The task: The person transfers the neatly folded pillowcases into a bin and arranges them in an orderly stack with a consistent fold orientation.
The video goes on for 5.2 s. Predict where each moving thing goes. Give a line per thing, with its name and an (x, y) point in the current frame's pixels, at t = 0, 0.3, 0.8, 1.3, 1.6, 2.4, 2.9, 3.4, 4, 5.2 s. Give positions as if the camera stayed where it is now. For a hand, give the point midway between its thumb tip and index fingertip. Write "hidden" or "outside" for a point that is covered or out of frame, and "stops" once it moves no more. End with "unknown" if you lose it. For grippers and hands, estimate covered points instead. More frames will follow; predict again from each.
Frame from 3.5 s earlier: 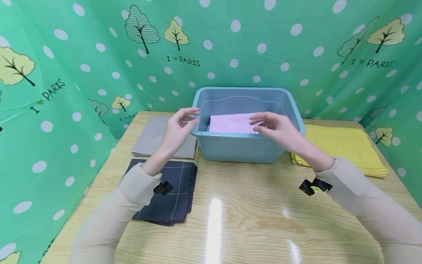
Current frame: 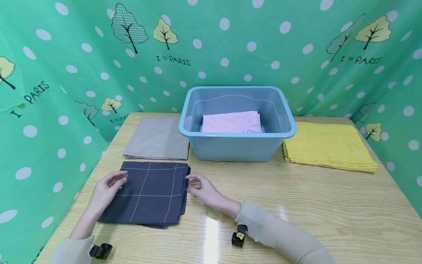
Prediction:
dark grid-patterned pillowcase: (147, 191) (147, 191) (147, 191) (147, 191) (146, 191) (145, 193) (145, 193) (146, 193) (154, 190) (169, 189)
left hand: (121, 176) (118, 178) (110, 181) (112, 184) (112, 183) (112, 185) (112, 183) (113, 181) (117, 178) (132, 179)
right hand: (184, 185) (182, 185) (180, 185) (179, 186) (178, 185) (173, 183) (173, 183) (175, 181) (183, 177) (200, 175)

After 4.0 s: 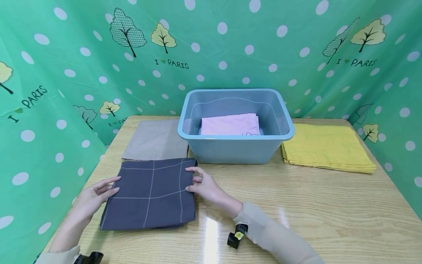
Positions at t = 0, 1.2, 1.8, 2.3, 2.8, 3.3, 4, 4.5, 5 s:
dark grid-patterned pillowcase: (153, 193) (169, 192) (182, 191) (194, 191) (204, 190) (209, 186) (215, 172) (223, 157) (228, 147)
left hand: (115, 182) (130, 182) (143, 184) (153, 185) (160, 185) (164, 183) (167, 169) (175, 151) (180, 140)
right hand: (182, 180) (199, 177) (212, 177) (224, 178) (235, 178) (245, 178) (255, 167) (261, 150) (266, 138)

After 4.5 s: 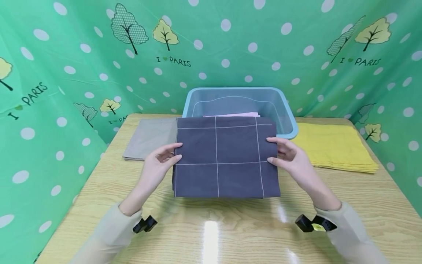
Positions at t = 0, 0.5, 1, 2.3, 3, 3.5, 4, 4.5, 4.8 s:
dark grid-patterned pillowcase: (226, 156) (231, 146) (233, 137) (239, 115) (239, 108) (241, 106) (242, 107) (243, 111) (242, 112)
left hand: (178, 150) (183, 139) (186, 128) (192, 104) (195, 97) (196, 96) (198, 98) (199, 102) (200, 103)
right hand: (265, 149) (270, 138) (273, 126) (276, 100) (274, 93) (273, 90) (272, 90) (273, 94) (272, 96)

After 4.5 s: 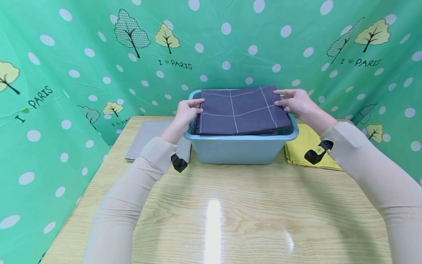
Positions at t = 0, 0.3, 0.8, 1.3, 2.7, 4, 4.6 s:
dark grid-patterned pillowcase: (243, 112) (242, 113) (234, 125) stops
left hand: (200, 104) (201, 105) (203, 104) (212, 106) (243, 127) (280, 160) (287, 165)
right hand: (273, 96) (273, 98) (276, 101) (283, 104) (309, 123) (333, 140) (338, 146)

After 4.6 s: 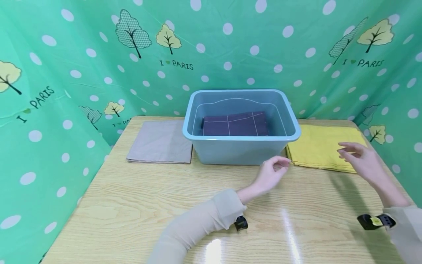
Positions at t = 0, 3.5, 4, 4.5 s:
left hand: (288, 166) (295, 155) (293, 161) (293, 162)
right hand: (340, 147) (361, 151) unknown

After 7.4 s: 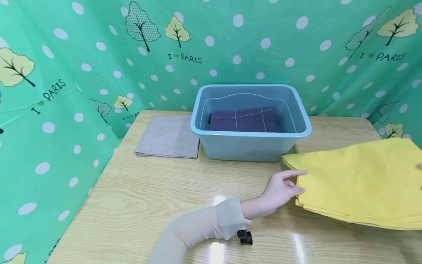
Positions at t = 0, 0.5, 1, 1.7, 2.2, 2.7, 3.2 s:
yellow folded pillowcase: (364, 183) (355, 184) (344, 186) (328, 185) (314, 184) (305, 182) (299, 179)
left hand: (307, 183) (295, 183) (284, 185) (269, 184) (258, 183) (247, 183) (237, 181)

